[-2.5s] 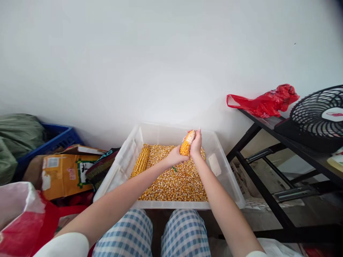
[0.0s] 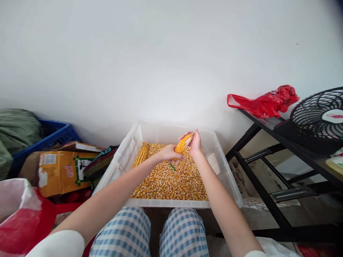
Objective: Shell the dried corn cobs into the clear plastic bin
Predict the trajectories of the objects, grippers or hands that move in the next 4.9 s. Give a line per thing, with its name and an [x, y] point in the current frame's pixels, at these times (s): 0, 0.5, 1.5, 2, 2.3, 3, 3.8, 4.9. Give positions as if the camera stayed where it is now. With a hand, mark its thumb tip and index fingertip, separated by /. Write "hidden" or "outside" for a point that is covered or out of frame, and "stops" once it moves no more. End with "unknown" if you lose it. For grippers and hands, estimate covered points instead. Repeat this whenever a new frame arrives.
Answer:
left hand: [184, 158]/[181, 155] [181, 152]/[177, 147] [177, 154]/[176, 148] [186, 159]/[186, 156] [186, 155]/[183, 149] [183, 151]/[180, 148] [188, 159]/[186, 158] [183, 153]/[181, 153]
right hand: [199, 129]/[189, 135] [200, 131]/[191, 135] [201, 134]/[194, 138] [203, 130]/[195, 136] [202, 130]/[192, 135] [196, 127]/[187, 128] [206, 130]/[196, 135] [188, 131]/[184, 127]

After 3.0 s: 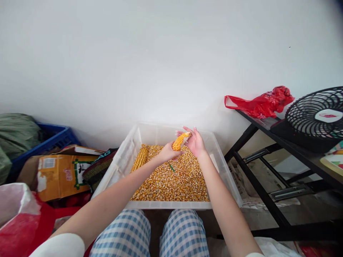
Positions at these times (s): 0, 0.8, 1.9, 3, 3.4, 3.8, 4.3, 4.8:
partly shelled corn cob: [180, 141] [186, 146] [178, 143] [186, 148] [179, 144] stops
left hand: [183, 152]/[180, 149] [188, 160]/[186, 160] [182, 154]/[181, 154] [187, 161]/[187, 159] [180, 152]/[177, 147] [183, 151]/[180, 155] [183, 153]/[180, 153] [181, 154]/[179, 150]
right hand: [194, 128]/[186, 129] [205, 131]/[195, 136] [187, 132]/[183, 129] [203, 133]/[194, 139] [185, 132]/[184, 134] [185, 134]/[185, 131] [181, 136]/[184, 132] [179, 138]/[185, 132]

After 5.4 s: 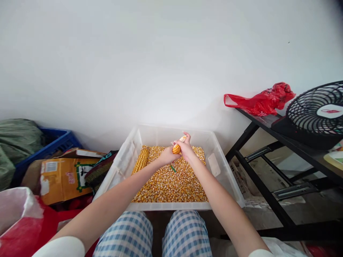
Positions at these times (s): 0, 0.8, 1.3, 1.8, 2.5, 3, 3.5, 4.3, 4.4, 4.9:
partly shelled corn cob: [178, 146] [174, 150] [176, 149] [181, 148] [182, 150] [170, 142] [162, 143] [160, 146] [163, 144] [169, 137]
left hand: [180, 156]/[179, 153] [178, 158]/[176, 156] [177, 143]/[181, 148] [180, 158]/[179, 150] [185, 160]/[183, 158] [162, 145]/[166, 138] [153, 133]/[161, 133] [150, 130]/[157, 138] [148, 131]/[158, 137] [172, 140]/[173, 142]
right hand: [176, 142]/[183, 134] [175, 145]/[178, 136] [183, 136]/[181, 137] [189, 135]/[188, 137] [188, 133]/[188, 136] [177, 148]/[176, 148] [167, 151]/[168, 148] [156, 157]/[161, 158] [158, 152]/[161, 153] [188, 135]/[184, 135]

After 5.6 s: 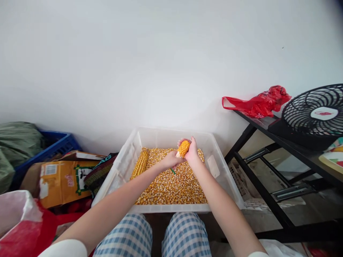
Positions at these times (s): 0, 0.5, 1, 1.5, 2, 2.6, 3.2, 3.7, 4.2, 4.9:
left hand: [185, 161]/[182, 161] [188, 161]/[183, 162] [185, 162]/[183, 161] [189, 162]/[184, 160] [187, 162]/[185, 160] [183, 159]/[181, 160] [178, 156]/[176, 153] [185, 158]/[182, 160] [178, 157]/[177, 154] [186, 158]/[185, 158]
right hand: [192, 136]/[185, 140] [194, 135]/[184, 139] [196, 135]/[188, 142] [196, 133]/[186, 139] [193, 135]/[184, 139] [197, 136]/[189, 143] [198, 137]/[189, 140] [200, 134]/[190, 139] unknown

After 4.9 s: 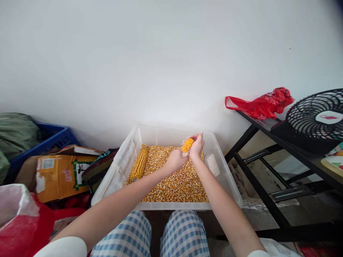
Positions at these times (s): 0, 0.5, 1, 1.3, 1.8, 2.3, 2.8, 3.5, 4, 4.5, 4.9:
left hand: [187, 156]/[186, 156] [187, 158]/[184, 154] [184, 156]/[184, 152] [187, 156]/[185, 157] [184, 156]/[182, 153] [186, 154]/[184, 151] [187, 155]/[186, 148] [181, 155]/[179, 153] [186, 153]/[184, 150] [190, 158]/[188, 156] [189, 159]/[186, 157]

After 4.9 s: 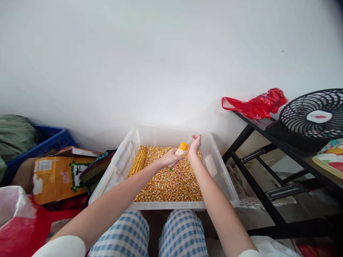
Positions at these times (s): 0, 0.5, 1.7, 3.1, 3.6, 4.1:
partly shelled corn cob: [181, 151] [182, 150] [172, 147] [169, 149] [168, 149] [160, 145]
left hand: [186, 159]/[184, 158] [180, 156]/[179, 155] [172, 157]/[171, 157] [167, 158]/[167, 157] [167, 139]/[169, 151] unknown

